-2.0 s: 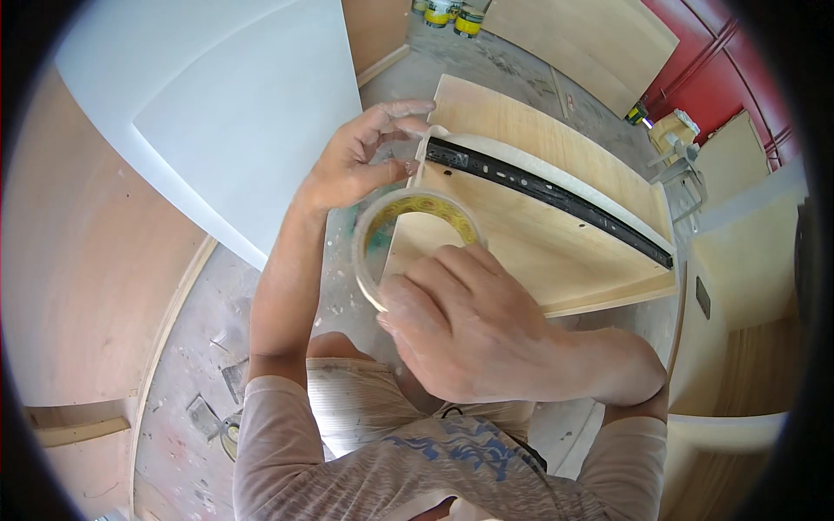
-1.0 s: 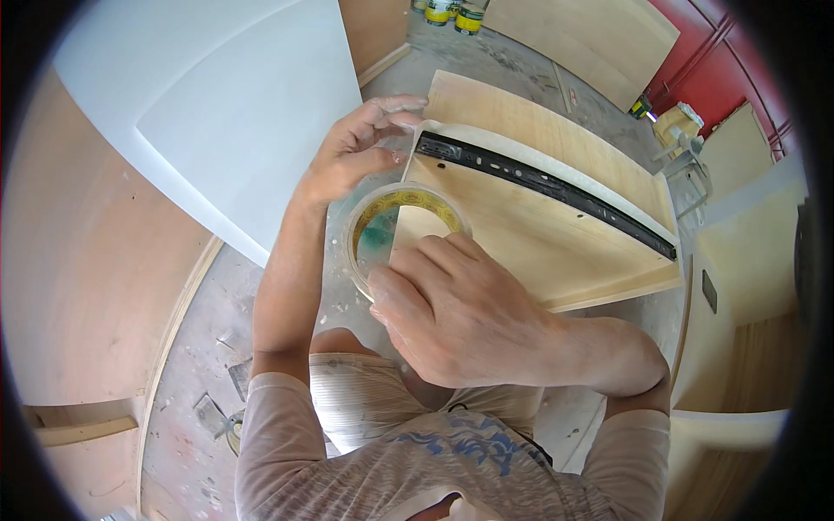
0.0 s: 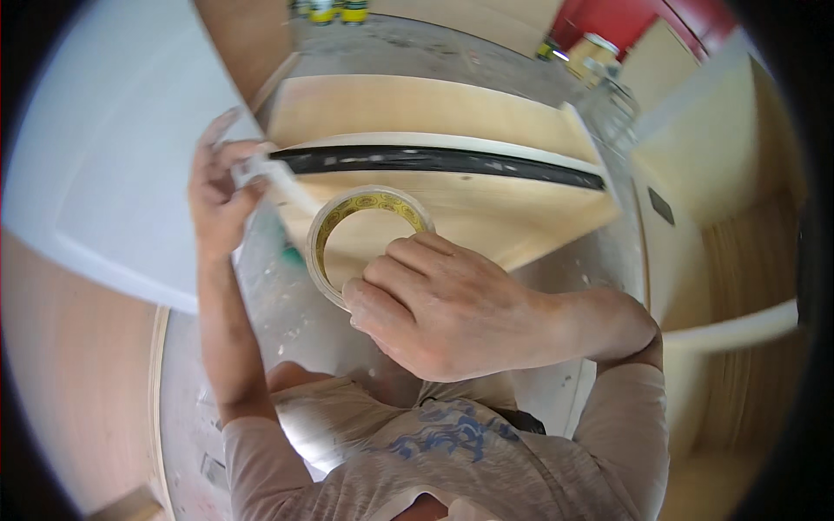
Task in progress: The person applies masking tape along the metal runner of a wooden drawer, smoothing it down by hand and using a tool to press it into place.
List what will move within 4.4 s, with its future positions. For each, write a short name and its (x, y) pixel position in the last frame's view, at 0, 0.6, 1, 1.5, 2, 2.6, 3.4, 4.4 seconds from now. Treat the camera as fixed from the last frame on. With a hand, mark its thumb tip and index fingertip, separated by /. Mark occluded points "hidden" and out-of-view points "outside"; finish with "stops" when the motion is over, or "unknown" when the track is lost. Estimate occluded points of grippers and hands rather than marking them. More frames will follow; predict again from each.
roll of masking tape: (371, 247) (657, 242) (661, 240) (676, 225) (670, 216) (644, 237) (666, 248) (715, 299)
strip of masking tape: (289, 186) (475, 205) (485, 200) (481, 187) (468, 183) (491, 181) (477, 175) (475, 179)
left hand: (259, 179)/(234, 112) (220, 181)/(192, 124) (223, 178)/(195, 127) (333, 195)/(316, 108) (585, 201)/(583, 188) (586, 192)/(583, 189) (582, 187)/(581, 182) (573, 185)/(578, 184)
right hand: (383, 315)/(375, 287) (616, 256)/(625, 230) (633, 242)/(638, 224) (629, 210)/(629, 201) (615, 207)/(617, 190) (594, 204)/(598, 194) (681, 229)/(689, 226) (594, 211)/(604, 189)

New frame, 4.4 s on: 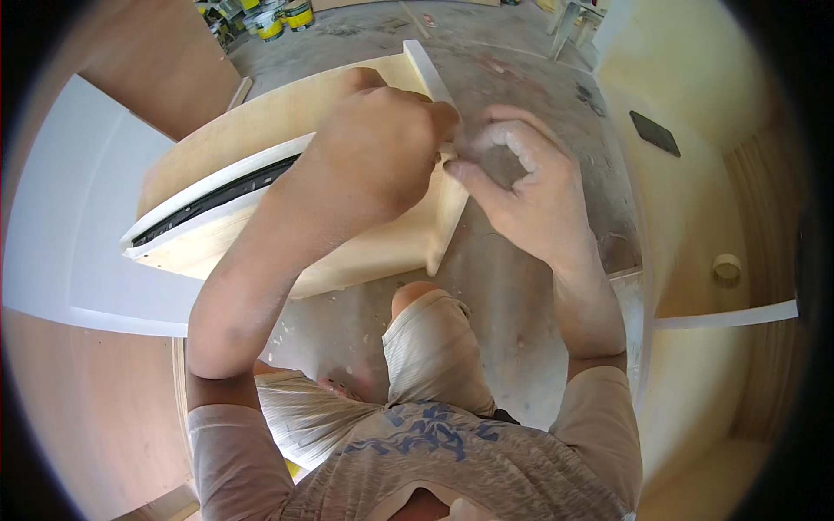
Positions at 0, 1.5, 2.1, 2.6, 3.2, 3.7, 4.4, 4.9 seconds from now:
strip of masking tape: (241, 208) (352, 158) (345, 156) (356, 157) (358, 153) (256, 193) (306, 168) (277, 177)
left hand: (419, 145)/(428, 141) (325, 164)/(334, 110) (329, 171)/(345, 111) (329, 170)/(347, 108) (334, 169)/(352, 105) (375, 153)/(402, 95) (272, 188)/(285, 109) (184, 223)/(178, 152)
right hand: (467, 170)/(471, 134) (455, 139)/(447, 130) (449, 130)/(453, 123) (463, 136)/(459, 130) (462, 138)/(459, 118) (434, 136)/(414, 61) (432, 138)/(398, 81) (432, 142)/(400, 86)

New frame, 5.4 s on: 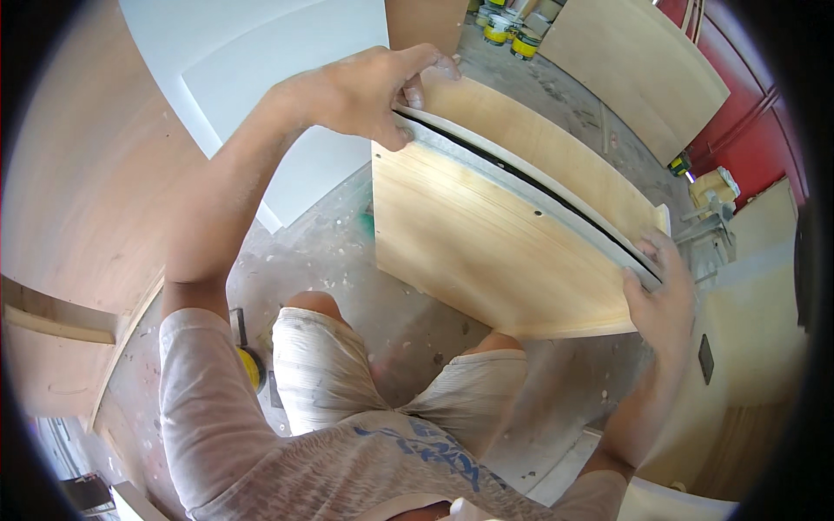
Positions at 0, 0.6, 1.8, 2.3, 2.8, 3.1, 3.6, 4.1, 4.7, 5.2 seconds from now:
strip of masking tape: (537, 199) (545, 193) (518, 183) (487, 167) (485, 156) (478, 162) (576, 224) (529, 201) stops
left hand: (401, 131)/(448, 71) (510, 190)/(562, 131) (384, 131)/(388, 114) (389, 133)/(402, 126) (396, 118)/(412, 106) (395, 119)/(411, 118) (385, 120)/(404, 101) (358, 117)/(364, 109) (351, 115)/(348, 112) (358, 114)/(364, 107)
right hand: (633, 270)/(645, 228) (540, 200)/(550, 158) (568, 216)/(573, 173) (506, 177)/(513, 150) (500, 163)/(510, 132) (505, 154)/(517, 137) (474, 183)/(475, 172) (598, 260)/(595, 239) (653, 299)/(653, 292) (654, 293)/(655, 283)

